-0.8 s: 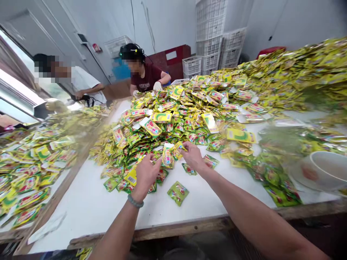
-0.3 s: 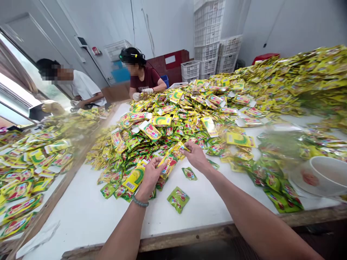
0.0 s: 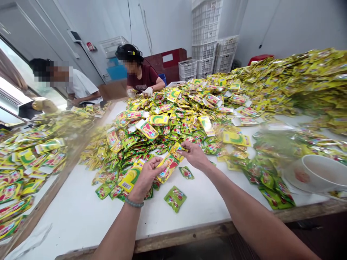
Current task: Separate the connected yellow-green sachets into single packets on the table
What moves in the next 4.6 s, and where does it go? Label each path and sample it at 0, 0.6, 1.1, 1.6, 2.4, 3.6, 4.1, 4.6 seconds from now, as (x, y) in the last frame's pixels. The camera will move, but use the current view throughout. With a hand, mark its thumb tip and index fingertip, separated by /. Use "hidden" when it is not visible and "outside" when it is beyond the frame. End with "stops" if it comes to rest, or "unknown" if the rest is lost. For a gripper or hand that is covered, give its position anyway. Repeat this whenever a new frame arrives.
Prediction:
small yellow printed carton: (167, 168) (166, 169) (163, 172) (162, 165) (162, 169) (161, 172) (114, 209) hidden
bunch of yellow sachets: (177, 151) (170, 154) hidden hidden hidden hidden hidden hidden
left hand: (169, 165)/(166, 162) (169, 163)/(167, 157) (167, 163)/(168, 157) (166, 159)/(161, 150) (162, 157)/(161, 153) (161, 158)/(161, 154) (123, 190)/(126, 187) (112, 205)/(111, 198)
right hand: (176, 151)/(182, 151) (173, 155)/(173, 156) (171, 161)/(170, 162) (171, 153)/(172, 152) (168, 156)/(167, 161) (166, 161)/(162, 160) (184, 144)/(181, 142) (169, 155)/(169, 151)

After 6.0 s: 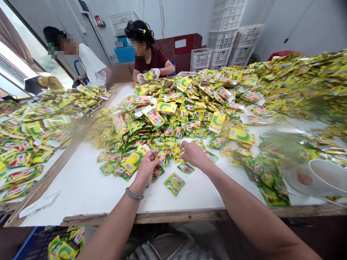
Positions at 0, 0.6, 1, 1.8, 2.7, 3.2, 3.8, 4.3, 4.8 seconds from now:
small yellow printed carton: (136, 159) (136, 159) (136, 159) (139, 153) (165, 169) (162, 167) (162, 166) (159, 163) (162, 165)
bunch of yellow sachets: (178, 152) (182, 145) (171, 156) (173, 155) (177, 155) (167, 152) hidden hidden hidden
left hand: (166, 157)/(160, 152) (165, 155)/(159, 151) (166, 154)/(163, 153) (144, 158)/(137, 146) (173, 167)/(172, 161) (172, 166)/(169, 160) (171, 164)/(168, 159) (164, 155)/(157, 147) (167, 160)/(162, 153)
right hand: (180, 156)/(181, 149) (180, 147)/(180, 139) (169, 156)/(168, 151) (174, 161)/(171, 156) (175, 159)/(172, 154) (170, 156)/(169, 155) (165, 156)/(165, 161) (164, 153)/(164, 151) (164, 154)/(167, 157)

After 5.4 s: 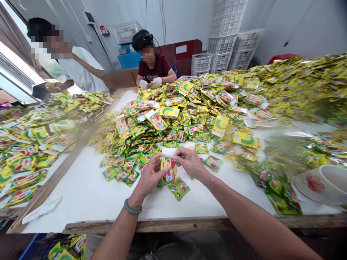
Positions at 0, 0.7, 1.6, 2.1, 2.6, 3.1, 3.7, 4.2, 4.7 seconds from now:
small yellow printed carton: (169, 168) (163, 173) (159, 175) (135, 186) hidden hidden hidden hidden hidden
bunch of yellow sachets: hidden hidden hidden hidden (182, 152) (178, 152) (180, 148) (179, 152) (175, 154)
left hand: (171, 167)/(165, 156) (164, 161)/(157, 154) (161, 161)/(158, 154) (137, 172)/(136, 167) unknown
right hand: (170, 156)/(175, 158) (165, 160)/(163, 162) (167, 165)/(161, 164) (184, 145)/(180, 148) (188, 158)/(182, 147) (187, 155)/(181, 150) (181, 147)/(182, 144) (183, 150)/(182, 148) (174, 154)/(178, 154)

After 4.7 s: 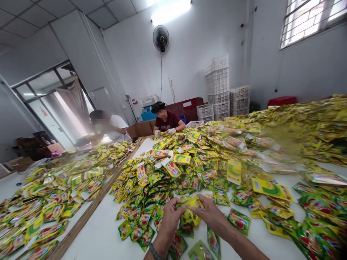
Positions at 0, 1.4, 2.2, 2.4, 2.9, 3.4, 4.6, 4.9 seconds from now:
small yellow printed carton: (172, 168) (172, 168) (177, 172) (183, 194) (189, 216) (189, 215) (184, 207) (186, 211)
bunch of yellow sachets: (191, 207) (193, 205) (194, 203) (208, 190) (199, 198) (194, 198) hidden hidden
left hand: (189, 205)/(185, 208) (191, 200)/(190, 204) (180, 175)/(175, 176) (185, 191)/(183, 190) (191, 211)/(190, 208) (195, 214)/(193, 204) (185, 200)/(178, 190) (189, 205)/(184, 196)
right hand: (191, 207)/(195, 207) (189, 204)/(191, 206) (193, 202)/(196, 206) (201, 188)/(203, 191) (196, 200)/(204, 206) (197, 198)/(198, 198) (190, 200)/(189, 196) (189, 204)/(187, 199)

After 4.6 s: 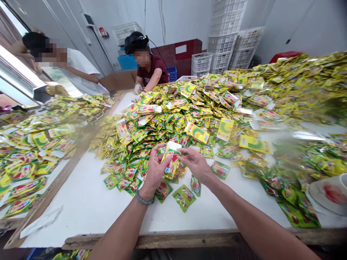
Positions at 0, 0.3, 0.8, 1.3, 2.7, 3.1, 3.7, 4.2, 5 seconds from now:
small yellow printed carton: (171, 161) (173, 165) (175, 167) (175, 169) hidden hidden hidden hidden hidden
left hand: (173, 155)/(166, 146) (177, 160)/(172, 151) (177, 160)/(171, 152) (176, 160)/(176, 152) (105, 207)/(107, 202) (182, 161)/(175, 161) (174, 167)/(167, 166) (181, 166)/(171, 167) (180, 166)/(174, 160)
right hand: (178, 155)/(177, 152) (177, 159)/(174, 154) (177, 160)/(177, 157) (181, 160)/(178, 160) (180, 165)/(177, 166) (176, 161)/(176, 159) (179, 161)/(183, 162) (178, 159)/(178, 158) (175, 163)/(177, 162)

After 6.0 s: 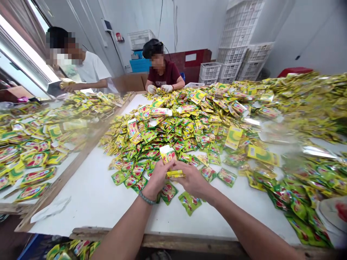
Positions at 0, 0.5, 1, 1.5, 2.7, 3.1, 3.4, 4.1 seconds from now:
small yellow printed carton: (169, 157) (182, 169) (181, 171) (180, 171) (180, 168) (176, 165) (179, 168) (181, 172)
bunch of yellow sachets: (175, 173) (199, 158) (192, 160) (185, 161) hidden hidden hidden hidden
left hand: (177, 158)/(175, 159) (190, 172)/(189, 166) (192, 175)/(190, 167) (190, 174)/(187, 166) (190, 169)/(184, 162) (182, 162)/(174, 155) (182, 162)/(173, 155) (185, 166)/(181, 157)
right hand: (172, 177)/(169, 176) (193, 162)/(192, 161) (189, 165)/(188, 161) (185, 162)/(189, 166) (184, 163)/(181, 157) (185, 159)/(180, 160) (185, 160)/(182, 154) (186, 162)/(184, 162)

